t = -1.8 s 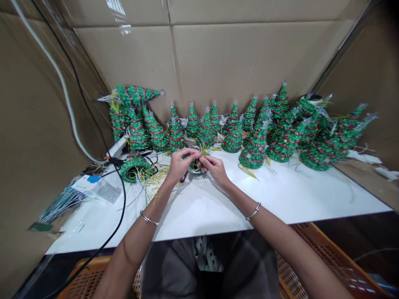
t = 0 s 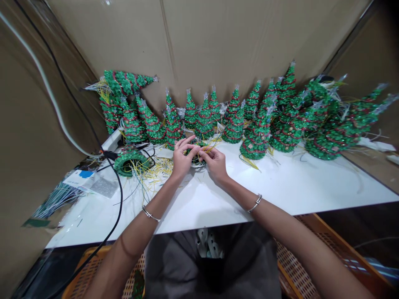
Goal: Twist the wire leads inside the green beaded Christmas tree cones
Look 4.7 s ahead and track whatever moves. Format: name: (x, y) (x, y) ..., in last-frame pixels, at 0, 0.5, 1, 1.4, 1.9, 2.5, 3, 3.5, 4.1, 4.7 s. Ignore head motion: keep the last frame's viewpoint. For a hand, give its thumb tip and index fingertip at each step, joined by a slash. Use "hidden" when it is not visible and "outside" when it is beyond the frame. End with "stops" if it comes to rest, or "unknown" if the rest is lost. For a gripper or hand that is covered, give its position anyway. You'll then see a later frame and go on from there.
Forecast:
right hand: (200, 152)/(200, 151) (202, 150)/(200, 154) (206, 148)/(202, 154) (204, 149)/(200, 153) (201, 152)/(199, 158) (201, 152)/(200, 159) (202, 151)/(202, 152) (200, 152)/(201, 151) (203, 149)/(200, 149) (199, 152)/(198, 155)

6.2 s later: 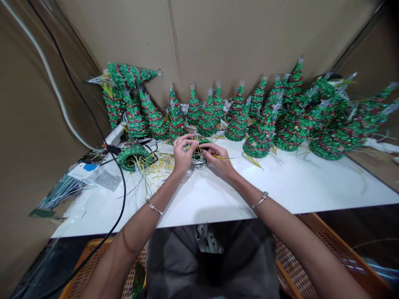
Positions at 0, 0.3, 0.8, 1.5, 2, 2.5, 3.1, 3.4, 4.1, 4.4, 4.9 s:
right hand: (203, 151)/(199, 147) (204, 152)/(199, 147) (204, 152)/(199, 147) (203, 148)/(204, 158) (202, 147)/(203, 154) (204, 147)/(204, 146) (202, 151)/(199, 151) (202, 151)/(199, 151) (205, 145)/(204, 153) (203, 147)/(205, 157) (204, 145)/(202, 145)

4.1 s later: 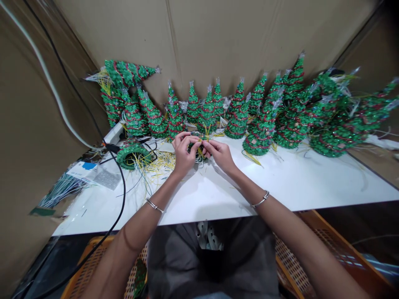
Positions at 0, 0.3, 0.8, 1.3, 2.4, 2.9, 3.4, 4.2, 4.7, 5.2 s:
right hand: (204, 143)/(203, 151) (202, 145)/(204, 155) (203, 143)/(201, 143) (200, 147)/(198, 145) (207, 141)/(203, 142) (201, 146)/(204, 156) (202, 144)/(205, 154) (201, 147)/(200, 144) stops

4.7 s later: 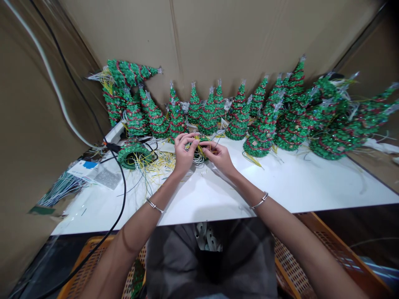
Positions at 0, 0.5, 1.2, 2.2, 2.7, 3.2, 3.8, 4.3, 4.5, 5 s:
right hand: (203, 149)/(199, 146) (202, 149)/(199, 146) (206, 143)/(204, 144) (203, 150)/(197, 144) (203, 150)/(197, 144) (206, 144)/(202, 144) (202, 150)/(210, 159) (205, 145)/(202, 142) (202, 148)/(202, 146) (203, 148)/(200, 145)

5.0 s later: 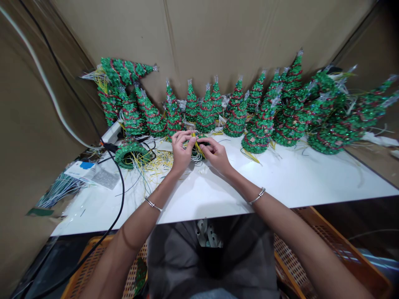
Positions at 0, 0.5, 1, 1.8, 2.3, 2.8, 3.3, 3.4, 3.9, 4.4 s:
left hand: (196, 137)/(197, 141) (194, 137)/(195, 140) (192, 136)/(193, 139) (198, 140)/(198, 144) (197, 139)/(197, 143) (197, 139)/(197, 143) (197, 141)/(196, 144) (197, 141)/(197, 145) (196, 144)/(194, 148) (194, 142)/(194, 144)
right hand: (200, 146)/(197, 143) (201, 144)/(200, 142) (206, 141)/(201, 141) (201, 143)/(200, 143) (201, 143)/(199, 142) (202, 143)/(199, 141) (199, 143)/(197, 146) (198, 144)/(194, 148) (196, 147)/(195, 150) (195, 146)/(195, 152)

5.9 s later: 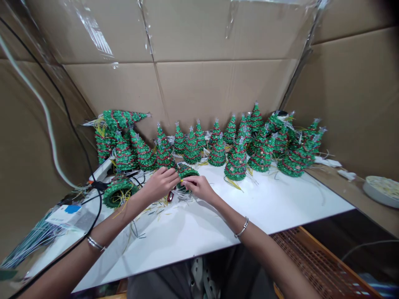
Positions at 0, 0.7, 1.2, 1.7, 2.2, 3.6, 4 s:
left hand: (176, 181)/(178, 184) (176, 188)/(174, 194) (177, 185)/(174, 192) (175, 187)/(177, 184) (176, 184)/(176, 191) (176, 185)/(175, 190) (176, 185)/(177, 193)
right hand: (183, 183)/(181, 188) (182, 187)/(177, 188) (181, 186)/(178, 186) (182, 184)/(179, 185) (181, 185)/(178, 187) (183, 185)/(180, 186) (189, 177)/(186, 182)

